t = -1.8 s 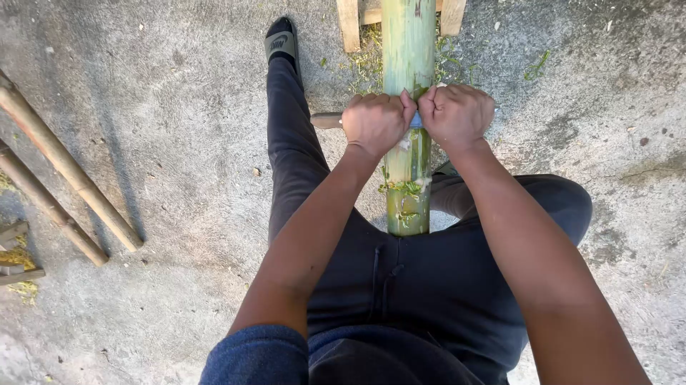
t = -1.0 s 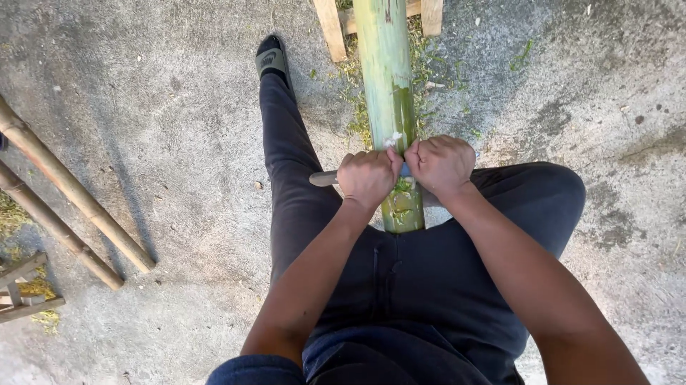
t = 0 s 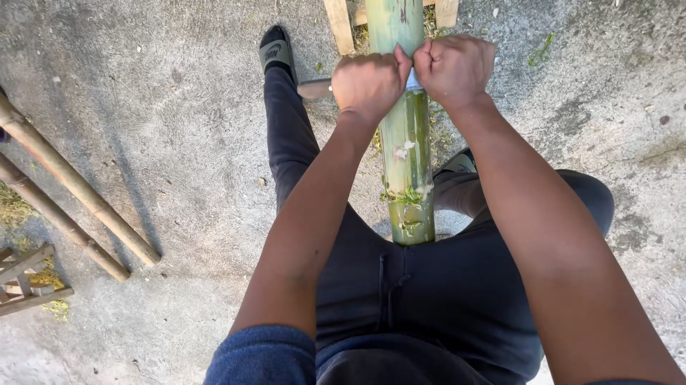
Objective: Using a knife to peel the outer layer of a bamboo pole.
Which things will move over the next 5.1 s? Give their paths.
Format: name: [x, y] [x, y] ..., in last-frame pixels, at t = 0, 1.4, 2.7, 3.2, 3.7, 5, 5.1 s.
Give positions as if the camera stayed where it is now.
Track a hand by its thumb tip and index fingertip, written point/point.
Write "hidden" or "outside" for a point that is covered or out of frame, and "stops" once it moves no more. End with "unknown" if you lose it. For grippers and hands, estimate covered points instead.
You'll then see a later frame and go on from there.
large knife with wooden handle: [399, 82] [391, 109] [392, 172] [384, 77] stops
left hand: [399, 47]/[386, 77] [393, 78]/[375, 107] [391, 147]/[379, 167] [387, 43]/[373, 71] stops
right hand: [429, 45]/[436, 65] [417, 71]/[424, 100] [415, 141]/[422, 161] [413, 39]/[423, 66] stops

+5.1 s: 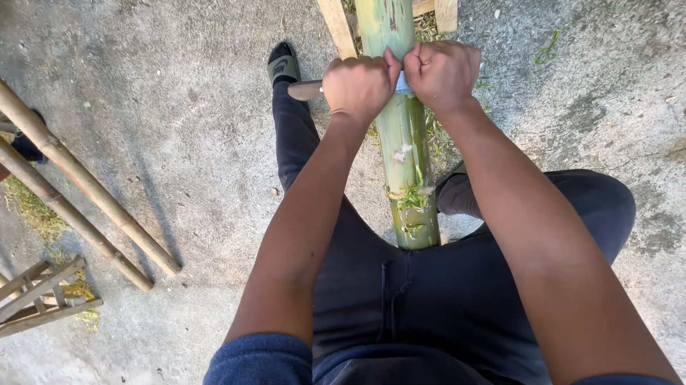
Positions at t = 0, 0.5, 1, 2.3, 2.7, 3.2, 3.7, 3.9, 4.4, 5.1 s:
large knife with wooden handle: [387, 83] [390, 120] [398, 177] [396, 173] [386, 114] [378, 94] [385, 132] [390, 166] [383, 127] [386, 84]
left hand: [389, 51]/[375, 81] [394, 91]/[382, 118] [398, 150]/[387, 170] [400, 151]/[388, 170] [392, 85]/[376, 114] [380, 60]/[369, 89] [387, 102]/[375, 127] [394, 140]/[381, 161] [383, 101]/[370, 124] [391, 49]/[376, 77]
right hand: [415, 46]/[422, 68] [416, 85]/[426, 108] [421, 145]/[431, 164] [421, 146]/[431, 164] [412, 79]/[420, 103] [404, 53]/[415, 76] [409, 98]/[419, 117] [414, 135]/[424, 155] [409, 90]/[418, 115] [410, 46]/[417, 68]

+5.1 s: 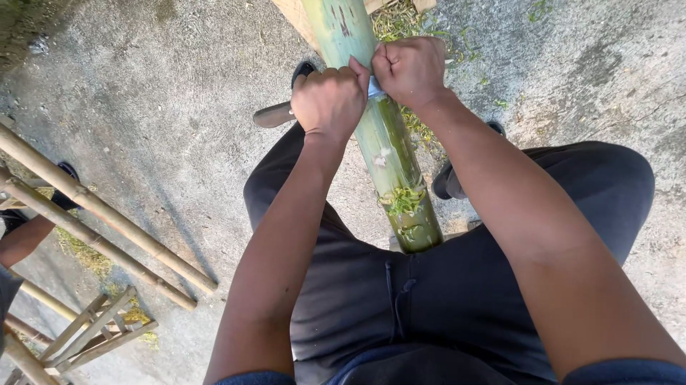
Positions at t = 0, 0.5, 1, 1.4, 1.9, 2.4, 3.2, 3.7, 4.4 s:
large knife with wooden handle: [357, 93] [370, 142] [388, 181] [391, 192] [365, 94] [372, 102] [398, 191] [356, 88] [354, 98]
left hand: [352, 57]/[344, 89] [367, 112]/[357, 138] [387, 156]/[378, 177] [387, 167]/[380, 188] [361, 61]/[353, 91] [372, 70]/[364, 99] [398, 167]/[388, 188] [347, 59]/[343, 89] [341, 69]/[341, 99]
right hand: [377, 47]/[390, 69] [389, 99]/[405, 118] [409, 144]/[421, 160] [409, 154]/[423, 172] [387, 55]/[399, 76] [399, 62]/[411, 85] [419, 156]/[435, 176] [376, 45]/[394, 66] [368, 55]/[389, 77]

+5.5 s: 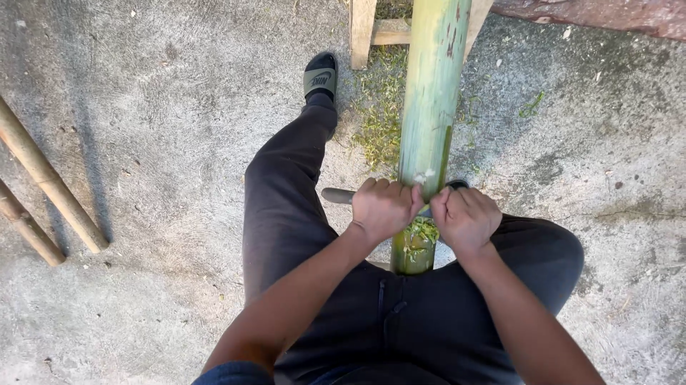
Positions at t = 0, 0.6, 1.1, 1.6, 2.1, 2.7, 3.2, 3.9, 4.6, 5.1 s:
large knife with wooden handle: [411, 204] [409, 184] [418, 88] [419, 95] [422, 100] [419, 98] [414, 128] [406, 175] [417, 94] [415, 118]
left hand: [419, 189]/[401, 204] [414, 159]/[393, 180] [448, 85]/[411, 85] [442, 95]/[412, 92] [441, 101]/[415, 98] [435, 91]/[415, 94] [429, 120]/[409, 124] [418, 169]/[400, 173] [441, 81]/[412, 92] [438, 111]/[413, 120]
right hand: [442, 185]/[448, 207] [468, 192]/[472, 194] [493, 165]/[487, 166] [473, 154]/[473, 163] [454, 62]/[454, 87] [445, 62]/[437, 88] [441, 96]/[437, 117] [430, 144]/[429, 164] [450, 62]/[440, 84] [443, 93]/[438, 115]

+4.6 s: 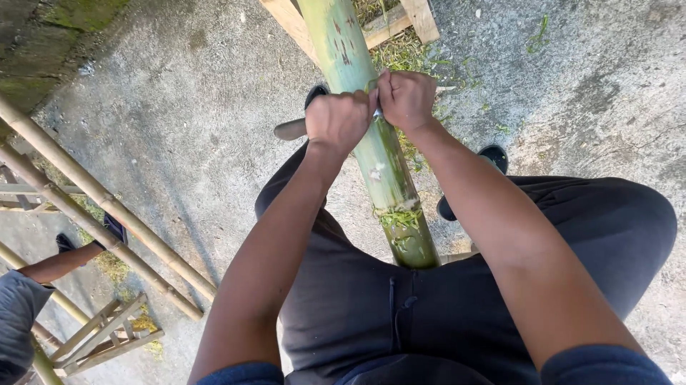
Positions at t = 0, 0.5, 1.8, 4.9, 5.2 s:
large knife with wooden handle: [363, 112] [371, 135] [375, 180] [385, 162] [386, 163]
left hand: [376, 93]/[357, 113] [386, 121]/[367, 138] [387, 165]/[376, 179] [389, 147]/[377, 164] [390, 150]/[377, 167]
right hand: [382, 69]/[387, 92] [391, 100]/[398, 120] outside/[535, 374] unknown

